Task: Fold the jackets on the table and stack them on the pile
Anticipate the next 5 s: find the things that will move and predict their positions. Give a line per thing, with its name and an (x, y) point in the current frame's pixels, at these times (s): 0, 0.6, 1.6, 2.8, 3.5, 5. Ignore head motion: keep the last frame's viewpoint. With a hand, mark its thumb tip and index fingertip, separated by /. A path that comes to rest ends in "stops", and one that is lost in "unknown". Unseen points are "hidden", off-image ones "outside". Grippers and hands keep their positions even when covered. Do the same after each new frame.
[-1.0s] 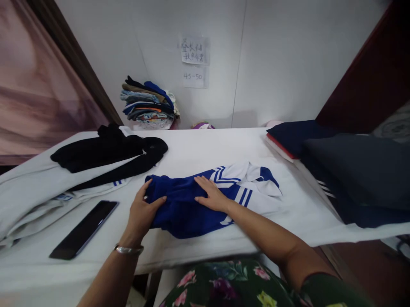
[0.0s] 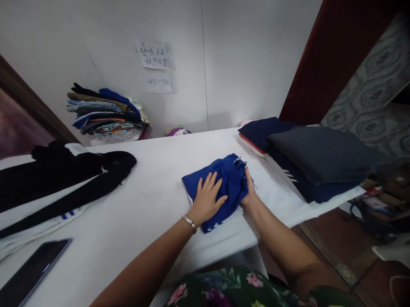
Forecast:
left hand: (226, 198)/(223, 180) (206, 166)/(205, 169) (215, 161)/(210, 167) (208, 161)/(209, 162) (224, 194)/(222, 179) (199, 180)/(192, 173)
right hand: (246, 168)/(224, 170) (240, 194)/(242, 204) (244, 191)/(248, 204) (234, 187)/(229, 180) (222, 182)/(223, 168) (246, 165)/(246, 161)

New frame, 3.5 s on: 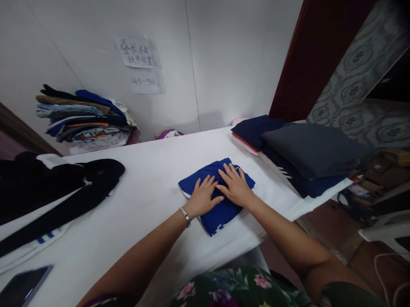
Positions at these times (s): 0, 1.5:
left hand: (222, 198)/(218, 182) (194, 186)/(187, 178)
right hand: (218, 186)/(218, 171) (242, 166)/(241, 162)

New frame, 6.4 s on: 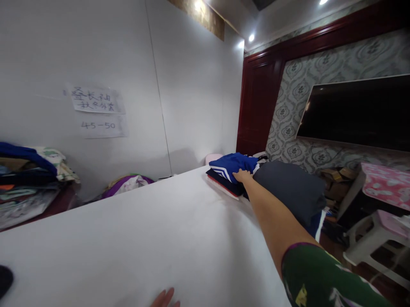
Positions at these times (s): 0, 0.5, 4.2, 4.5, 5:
right hand: (233, 172)/(240, 171) (229, 187)/(231, 175) unknown

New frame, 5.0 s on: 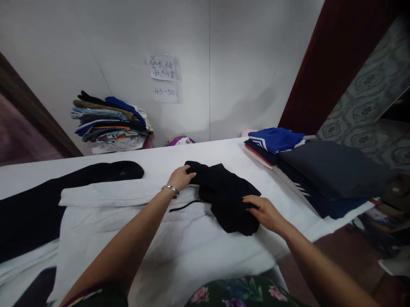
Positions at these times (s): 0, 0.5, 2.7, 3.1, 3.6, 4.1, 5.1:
white hoodie with black sleeves: (173, 209) (184, 204) (190, 219) (191, 219) (192, 226) (192, 219) (205, 184)
left hand: (195, 173)/(192, 170) (192, 150)/(187, 147) (156, 163)/(151, 158) (172, 184)/(170, 187) (176, 183)/(171, 182) (177, 167)/(176, 170) unknown
right hand: (248, 209)/(240, 206) (266, 164)/(265, 162) (274, 202)/(271, 194) (245, 209)/(244, 198) (245, 210)/(247, 211) (257, 186)/(259, 186) unknown

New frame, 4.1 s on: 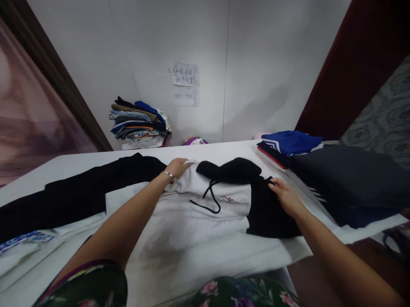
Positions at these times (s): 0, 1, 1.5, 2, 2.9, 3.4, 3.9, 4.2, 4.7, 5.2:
white hoodie with black sleeves: (205, 209) (218, 179) (223, 166) (217, 188) (227, 193) (228, 208) (226, 207) (227, 208) (222, 209) (223, 209)

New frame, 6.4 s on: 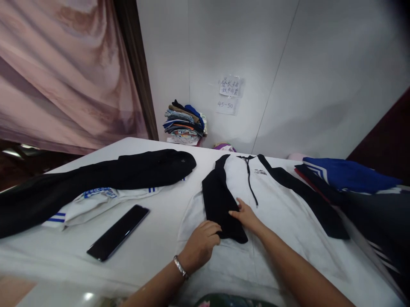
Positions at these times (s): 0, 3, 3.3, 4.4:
white hoodie with black sleeves: (250, 226) (260, 223) (260, 219) (260, 217)
left hand: (213, 236)/(219, 246) (231, 164)/(235, 169) (236, 156)/(236, 159) unknown

